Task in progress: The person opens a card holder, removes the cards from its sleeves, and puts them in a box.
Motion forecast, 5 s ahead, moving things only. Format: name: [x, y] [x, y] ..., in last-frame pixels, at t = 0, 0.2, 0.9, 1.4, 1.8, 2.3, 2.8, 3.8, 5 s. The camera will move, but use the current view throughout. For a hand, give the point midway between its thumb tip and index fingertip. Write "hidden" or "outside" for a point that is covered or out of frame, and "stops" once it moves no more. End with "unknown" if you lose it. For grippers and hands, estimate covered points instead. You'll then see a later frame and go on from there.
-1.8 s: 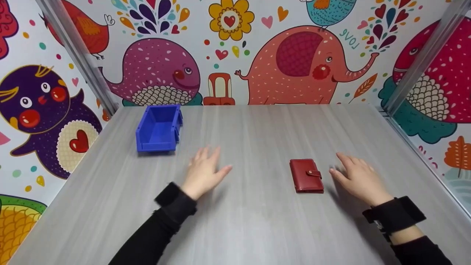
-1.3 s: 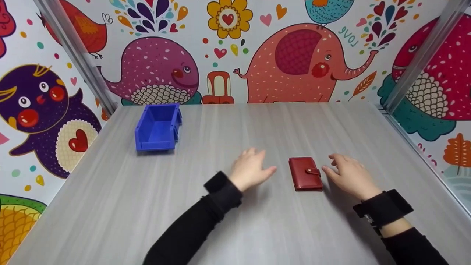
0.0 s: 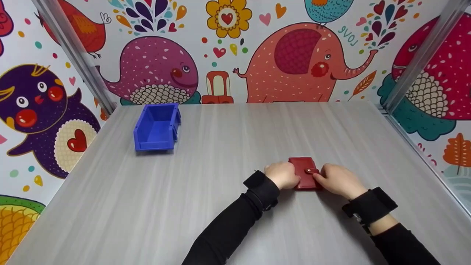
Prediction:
red leather card holder: [305, 174] [304, 173] [289, 161] [267, 160] [258, 163] stops
left hand: [295, 182] [294, 182] [280, 173] [259, 169] [250, 171] [248, 172] stops
right hand: [319, 181] [319, 181] [301, 170] [278, 169] [269, 173] [267, 175] [265, 167] [259, 165] [263, 163]

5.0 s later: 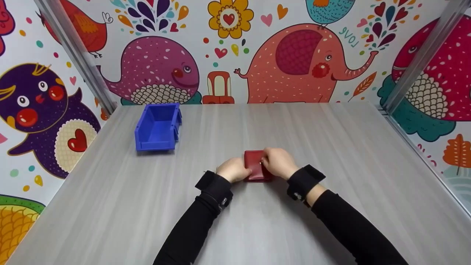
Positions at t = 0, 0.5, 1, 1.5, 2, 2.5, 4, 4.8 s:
left hand: [248, 175] [248, 175] [248, 175] [248, 175] [248, 175] [248, 175] [269, 177] [269, 175]
right hand: [264, 163] [272, 160] [276, 159] [279, 162] [282, 165] [283, 168] stops

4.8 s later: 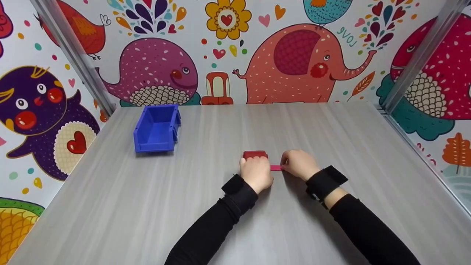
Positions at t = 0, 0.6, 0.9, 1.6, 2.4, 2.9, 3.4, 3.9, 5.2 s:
red leather card holder: [256, 163] [256, 164] [256, 164] [256, 164] [255, 167] [254, 167] [254, 167] [251, 167] [246, 168]
left hand: [268, 175] [266, 174] [265, 173] [260, 170] [250, 166] [245, 167] [240, 166] [233, 168] [221, 173]

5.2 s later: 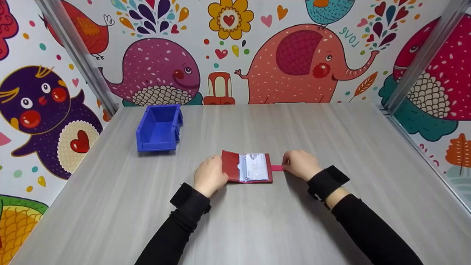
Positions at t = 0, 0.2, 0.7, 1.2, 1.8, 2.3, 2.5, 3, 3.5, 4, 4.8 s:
right hand: [284, 170] [284, 169] [278, 165] [273, 163] [266, 160] [263, 163] stops

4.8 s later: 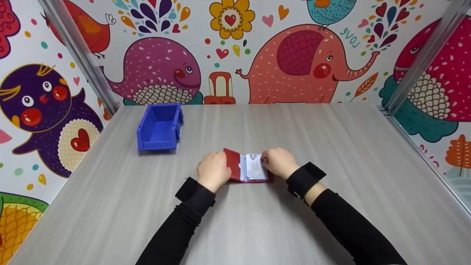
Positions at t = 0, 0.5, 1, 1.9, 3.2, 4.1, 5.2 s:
left hand: [226, 167] [239, 168] stops

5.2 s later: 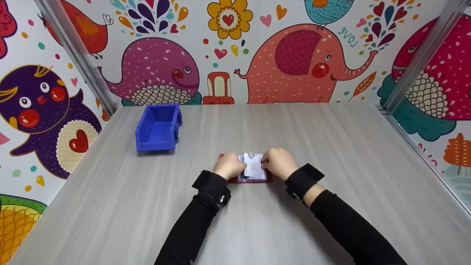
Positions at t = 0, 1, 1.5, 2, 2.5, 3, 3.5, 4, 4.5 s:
white printed card: [252, 165] [249, 165] [245, 164] [242, 163] [238, 162] [230, 156] [211, 144] [195, 134] [183, 126]
left hand: [241, 169] [239, 170] [235, 170] [232, 169] [228, 167] [220, 160] [201, 149] [185, 139] [172, 131]

